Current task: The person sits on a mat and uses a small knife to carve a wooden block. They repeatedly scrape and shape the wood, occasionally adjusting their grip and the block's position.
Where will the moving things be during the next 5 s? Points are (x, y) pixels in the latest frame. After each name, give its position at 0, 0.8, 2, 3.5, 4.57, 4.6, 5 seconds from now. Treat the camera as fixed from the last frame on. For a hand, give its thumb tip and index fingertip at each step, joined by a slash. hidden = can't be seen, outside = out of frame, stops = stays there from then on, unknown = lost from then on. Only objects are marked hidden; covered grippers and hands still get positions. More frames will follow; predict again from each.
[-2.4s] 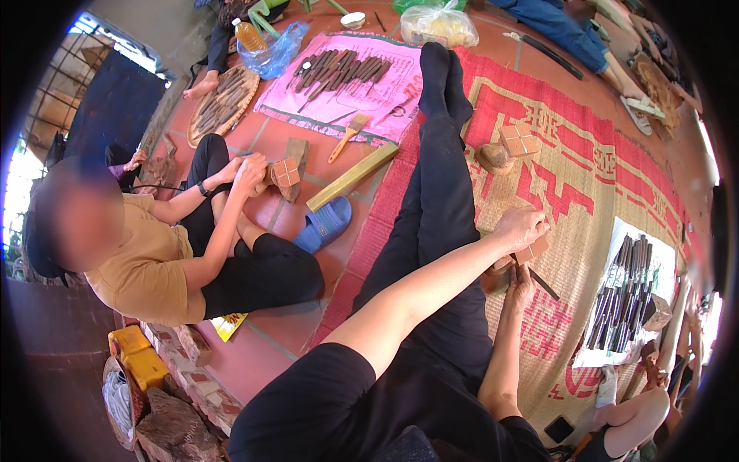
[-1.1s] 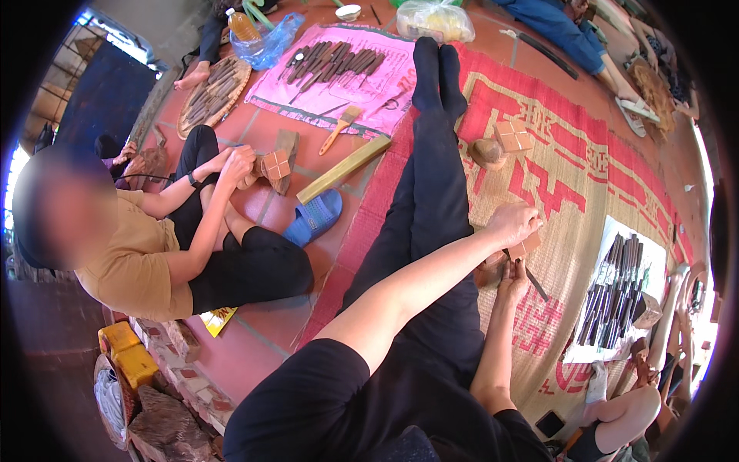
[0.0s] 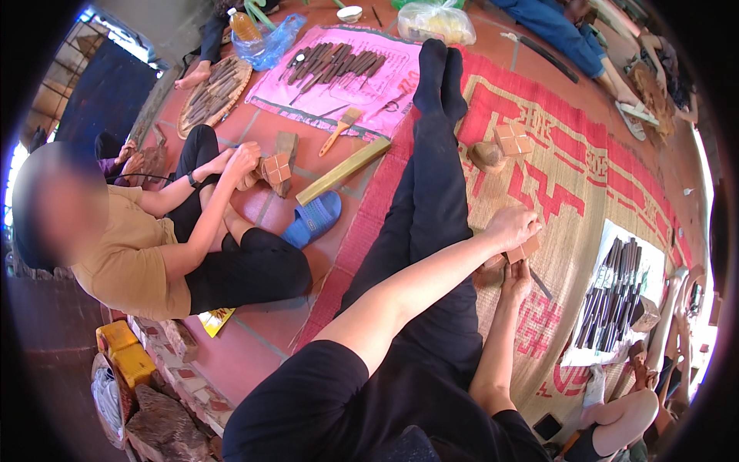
thin dark metal carving knife: (536, 278) (540, 267) (545, 261) (548, 255) (551, 246) stops
right hand: (526, 261)/(522, 258) (524, 256)/(523, 251) (525, 254)/(531, 255) (526, 250)/(531, 245) (529, 240)/(531, 236) stops

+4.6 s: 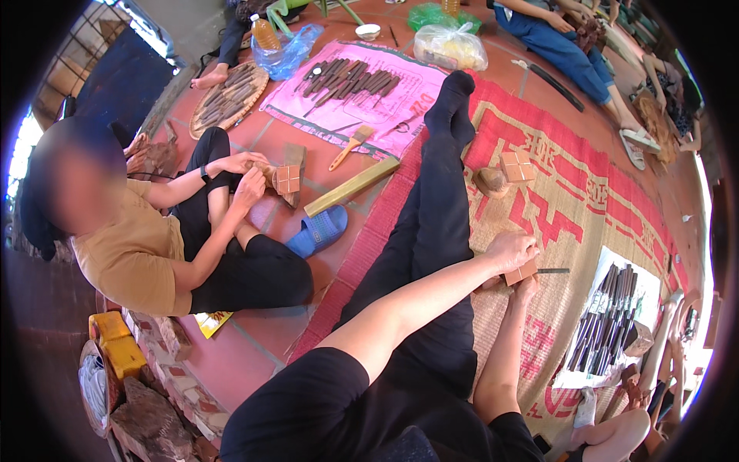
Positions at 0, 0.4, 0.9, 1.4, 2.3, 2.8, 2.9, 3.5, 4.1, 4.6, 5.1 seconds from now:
thin dark metal carving knife: (548, 270) (546, 269) (546, 267) (544, 276) (540, 285) (535, 286) (534, 287) (534, 286) (533, 296) stops
right hand: (526, 264)/(528, 260) (524, 264)/(525, 263) (526, 262)/(526, 258) (522, 271)/(524, 268) (521, 275)/(523, 282) (516, 275)/(517, 281) (514, 276)/(516, 278) (515, 273)/(517, 278) (517, 279)/(518, 284) (511, 278)/(514, 285) (509, 280)/(513, 281)

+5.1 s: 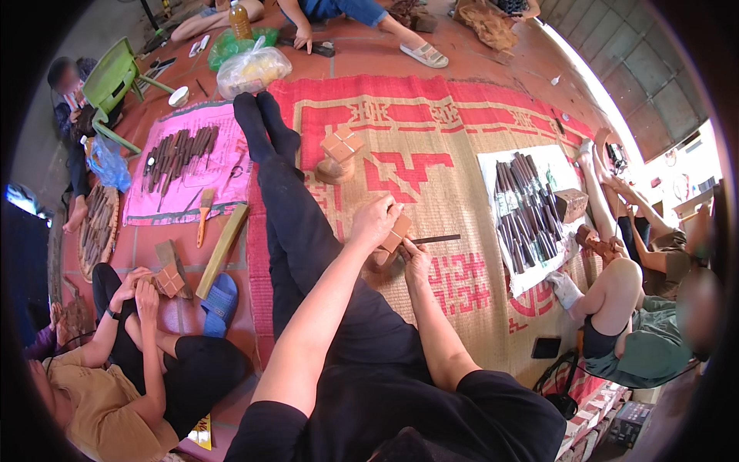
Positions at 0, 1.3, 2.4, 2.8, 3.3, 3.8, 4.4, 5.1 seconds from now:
thin dark metal carving knife: (433, 239) (437, 245) (433, 240) (430, 239) (438, 241) (435, 234) (439, 224) (437, 228)
left hand: (401, 206)/(393, 210) (400, 204)/(391, 210) (398, 205)/(389, 210) (399, 205)/(389, 210) (400, 204)/(390, 208) (403, 206)/(394, 211) (421, 216)/(413, 204) (403, 226)/(397, 201)

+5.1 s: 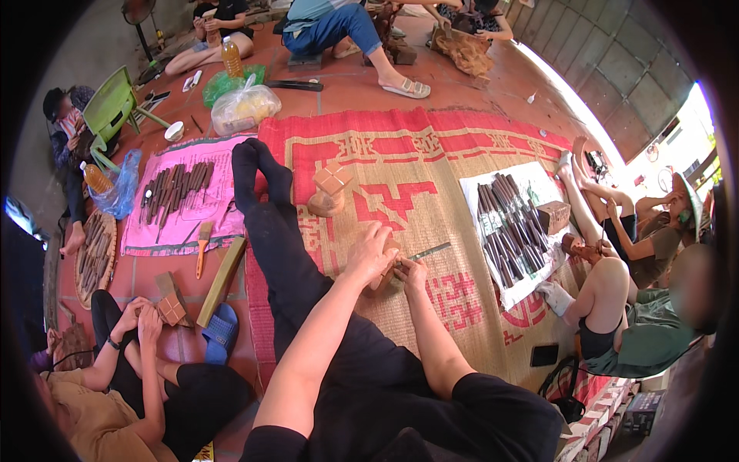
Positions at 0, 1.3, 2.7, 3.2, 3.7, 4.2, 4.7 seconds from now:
left hand: (393, 251)/(385, 228) (399, 263)/(394, 232) (399, 265)/(395, 235) (399, 266)/(395, 236) (398, 265)/(395, 235) (401, 264)/(396, 234) (392, 269)/(399, 235)

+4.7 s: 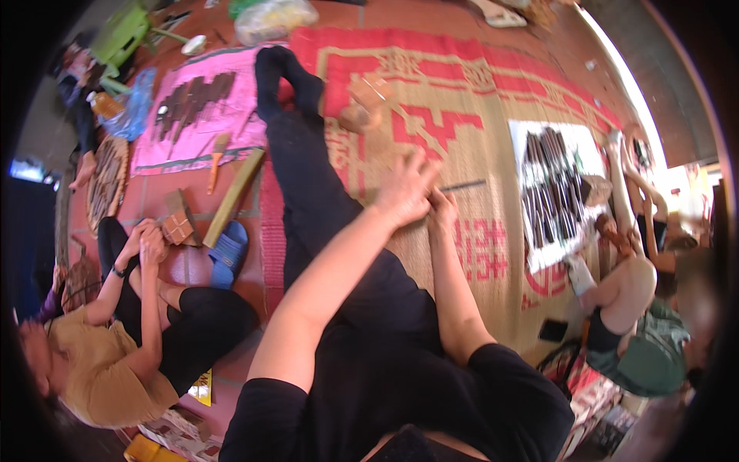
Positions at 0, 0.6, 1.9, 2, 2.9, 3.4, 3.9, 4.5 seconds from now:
wooden carving with square block base: (413, 199) (403, 179) stops
thin dark metal carving knife: (460, 186) (476, 202) (459, 172) (455, 169) (464, 167) (455, 161) (452, 158) (443, 147)
left hand: (423, 201)/(437, 165) (408, 155)/(405, 127) (404, 148)/(394, 126) stops
right hand: (436, 187)/(439, 194) (447, 199)/(453, 201) (430, 168)/(432, 167) (425, 171)/(426, 169) (434, 168)/(435, 167) (425, 165)/(426, 164) (425, 164)/(429, 163) (421, 163)/(423, 161)

